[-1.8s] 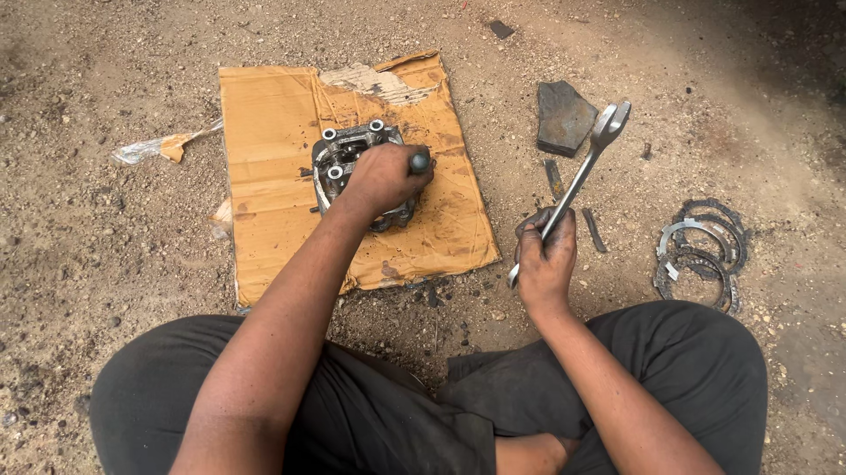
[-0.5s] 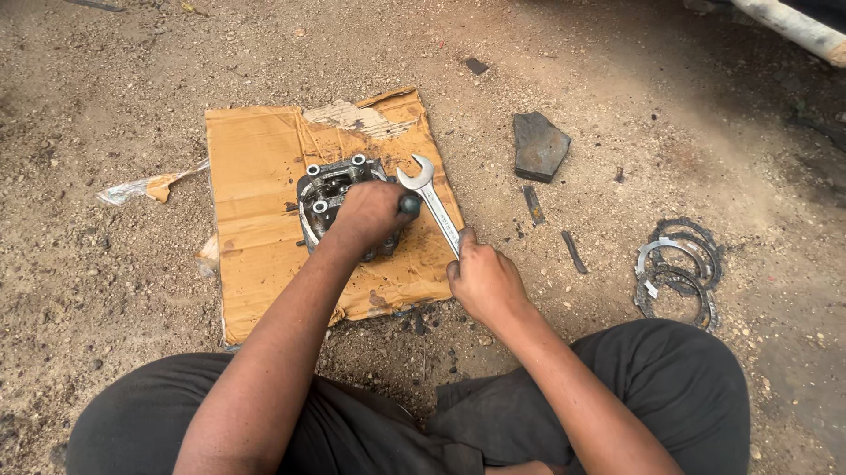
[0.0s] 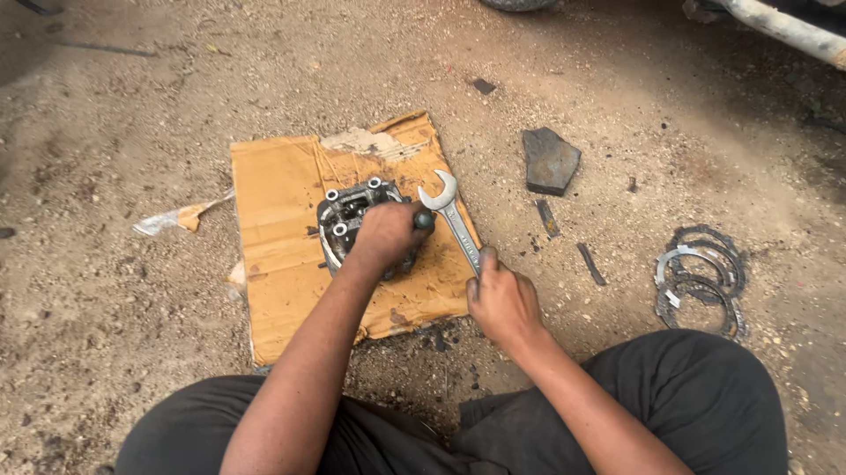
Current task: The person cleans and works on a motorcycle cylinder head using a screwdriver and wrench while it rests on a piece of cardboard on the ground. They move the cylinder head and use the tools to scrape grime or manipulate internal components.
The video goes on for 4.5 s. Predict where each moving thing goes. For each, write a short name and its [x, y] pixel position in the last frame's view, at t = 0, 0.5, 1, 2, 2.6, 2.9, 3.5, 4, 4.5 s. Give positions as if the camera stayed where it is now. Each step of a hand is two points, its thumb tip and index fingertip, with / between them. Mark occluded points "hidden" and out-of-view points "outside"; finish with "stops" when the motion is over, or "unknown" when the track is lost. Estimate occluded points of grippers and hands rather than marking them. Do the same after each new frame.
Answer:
silver open-end wrench: [461, 235] [477, 233] [529, 215] [491, 179] [463, 203] [456, 167] [478, 162] [533, 142] [513, 151]
green-handled screwdriver: [422, 220] [420, 214] [380, 184] [401, 190] [406, 188] [409, 188] [408, 183] [392, 173] [406, 180]
left hand: [429, 231]/[421, 221] [426, 229]/[422, 215] [406, 181]/[403, 196] [421, 199]/[403, 205] [426, 196]/[408, 207] [426, 197]/[406, 202] [427, 191]/[405, 202] [417, 169]/[404, 195] [428, 181]/[409, 196]
right hand: [481, 275]/[488, 260] [479, 274]/[486, 262] [523, 256]/[527, 250] [498, 222]/[499, 215] [491, 224]/[480, 194] [475, 213]/[471, 195] [501, 206]/[498, 187] [530, 176]/[533, 153] [511, 186]/[519, 150]

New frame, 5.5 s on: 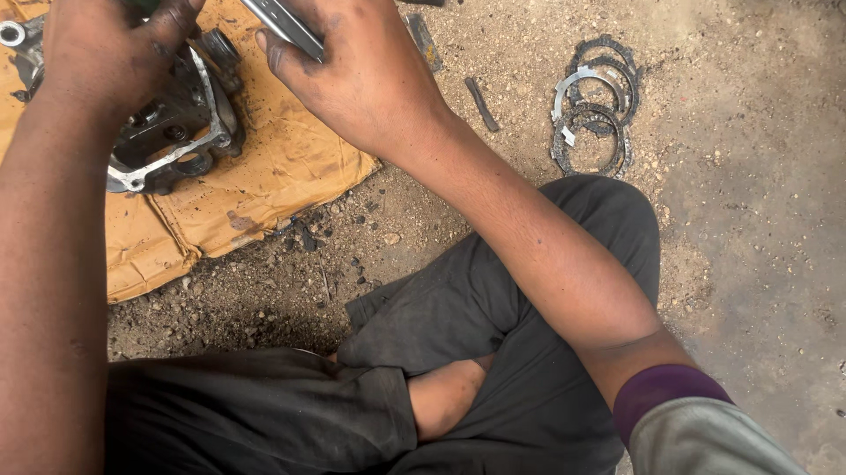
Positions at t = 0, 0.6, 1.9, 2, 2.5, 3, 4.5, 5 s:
silver open-end wrench: [288, 26] [239, 28] [205, 46] [211, 26] [244, 6] outside [280, 11] outside
green-handled screwdriver: [145, 8] [132, 42] [106, 19] [106, 19] [97, 13] hidden outside [3, 105]
left hand: [189, 8]/outside [161, 40]/[147, 63] [134, 28]/[118, 4] [134, 27]/[120, 5] [123, 25]/outside outside outside outside/[12, 118]
right hand: [273, 37]/[277, 24] [220, 41]/[221, 18] [247, 71]/[183, 8] [235, 45]/outside [233, 33]/outside [249, 7]/outside [266, 16]/outside [256, 20]/outside

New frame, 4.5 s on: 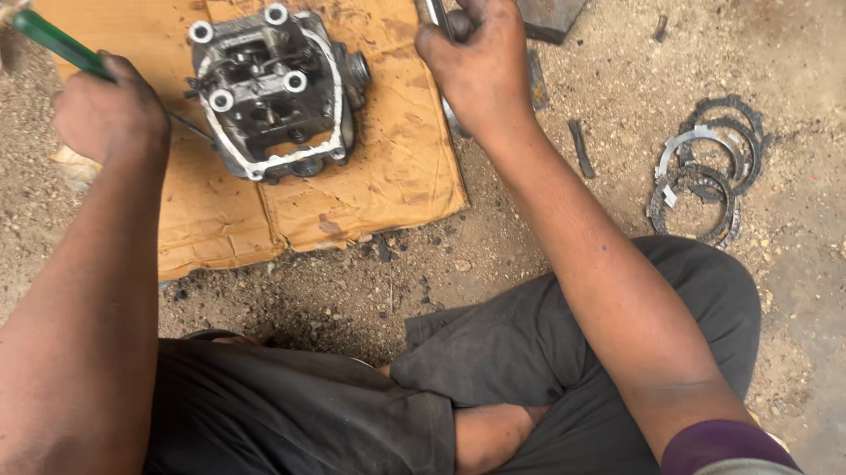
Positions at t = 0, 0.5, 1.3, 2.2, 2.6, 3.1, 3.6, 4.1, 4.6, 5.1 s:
silver open-end wrench: [439, 21] [422, 3] outside outside outside outside outside [439, 0] stops
green-handled screwdriver: [106, 74] [171, 65] outside outside outside outside outside outside outside outside
left hand: [106, 52]/[101, 92] [164, 40]/[173, 77] outside outside outside outside outside outside outside outside
right hand: [426, 24]/outside [414, 26]/outside [447, 31]/outside [445, 30]/outside [439, 33]/outside [436, 34]/outside [433, 38]/outside [433, 40]/outside [429, 38]/outside [426, 41]/outside

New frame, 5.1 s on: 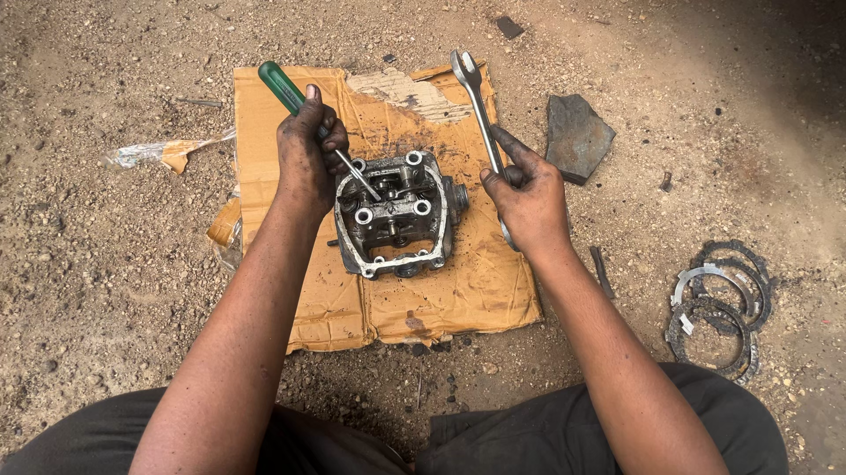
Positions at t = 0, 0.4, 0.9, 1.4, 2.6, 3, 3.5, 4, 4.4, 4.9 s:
silver open-end wrench: [492, 146] [492, 147] [499, 147] [503, 139] [506, 142] [504, 141] [504, 142] [507, 141] [510, 152] [459, 192]
green-handled screwdriver: [315, 125] [297, 111] [333, 102] [425, 151] [412, 151] [408, 143] [418, 145] [416, 141] [402, 136] [470, 152]
left hand: [310, 87]/[321, 125] [297, 75]/[306, 112] [338, 75]/[348, 100] [450, 161]/[450, 162] [427, 155]/[433, 148] [424, 144]/[430, 148] [438, 149]/[439, 146] [439, 142]/[442, 141] [416, 133]/[426, 145] [471, 167]/[474, 152]
right hand: [484, 179]/[497, 129] [487, 181]/[500, 133] [491, 175]/[504, 128] [496, 172]/[510, 124] [500, 169]/[513, 119] [498, 168]/[513, 120] [494, 168]/[511, 122] [498, 167]/[512, 122] [508, 179]/[514, 136] [486, 165]/[477, 142]

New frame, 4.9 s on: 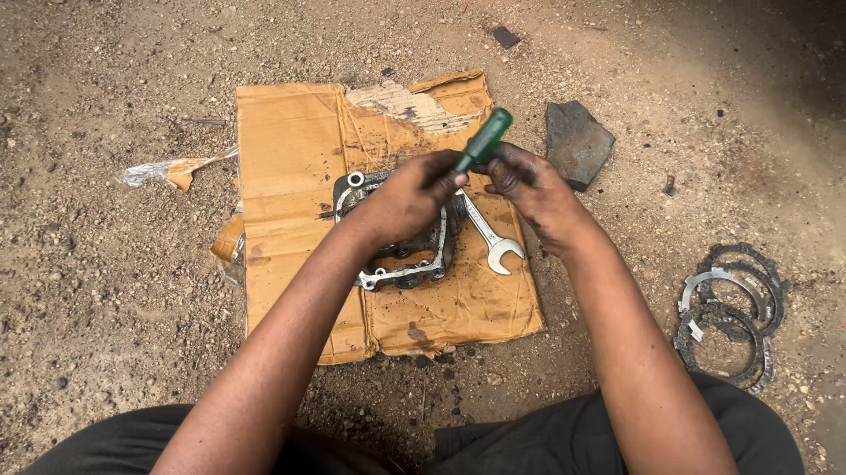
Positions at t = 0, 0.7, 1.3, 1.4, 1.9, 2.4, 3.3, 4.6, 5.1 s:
green-handled screwdriver: [468, 161] [495, 119] [512, 144] [508, 154] [504, 124] [518, 133] [489, 166] [497, 171] [502, 167]
left hand: [470, 176]/[472, 160] [405, 169]/[381, 177] [405, 170]/[384, 175] [405, 170]/[381, 174] [407, 164]/[385, 171] [406, 165]/[385, 171] [405, 161]/[385, 165] [406, 168]/[385, 174] [406, 167]/[385, 172]
right hand: [484, 172]/[475, 151] [529, 80]/[489, 103] [574, 108]/[519, 138] [560, 115]/[508, 148] [544, 96]/[502, 131] [562, 107]/[516, 135] [529, 128]/[500, 163] [543, 135]/[506, 158] [540, 136]/[505, 157]

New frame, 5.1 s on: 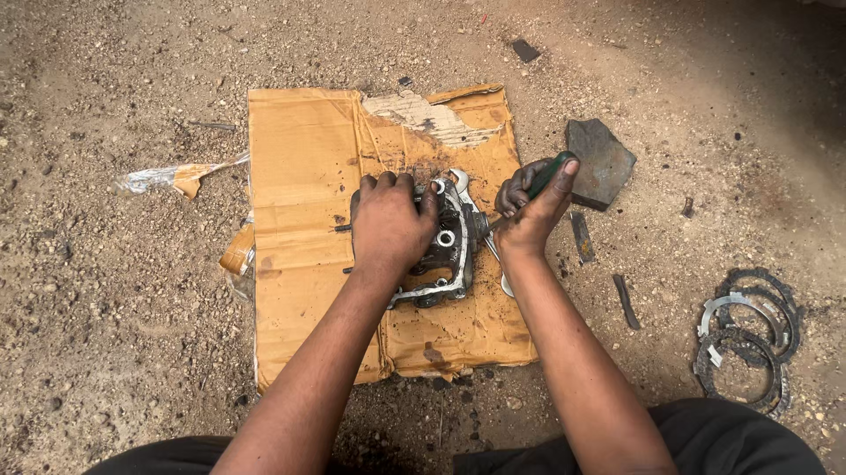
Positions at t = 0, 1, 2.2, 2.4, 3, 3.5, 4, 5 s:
metal cylinder head: [419, 241] [419, 241] [409, 241] [409, 244] [412, 205] [404, 139] [396, 149] [353, 166]
green-handled screwdriver: [531, 191] [455, 242] [550, 256] [544, 258] [539, 261] [526, 262] [538, 290] [489, 276]
left hand: [432, 189]/[408, 192] [432, 186]/[407, 188] [450, 276]/[426, 175] [445, 269]/[432, 170] [435, 191]/[413, 136] [422, 137]/[369, 80] [376, 131]/[355, 112] [365, 181]/[302, 175]
right hand: [575, 163]/[533, 181] [438, 231]/[454, 231] [579, 217]/[598, 203] [571, 218]/[587, 208] [564, 220]/[573, 212] [541, 223]/[553, 213] [531, 235]/[542, 225] [498, 261]/[514, 229]

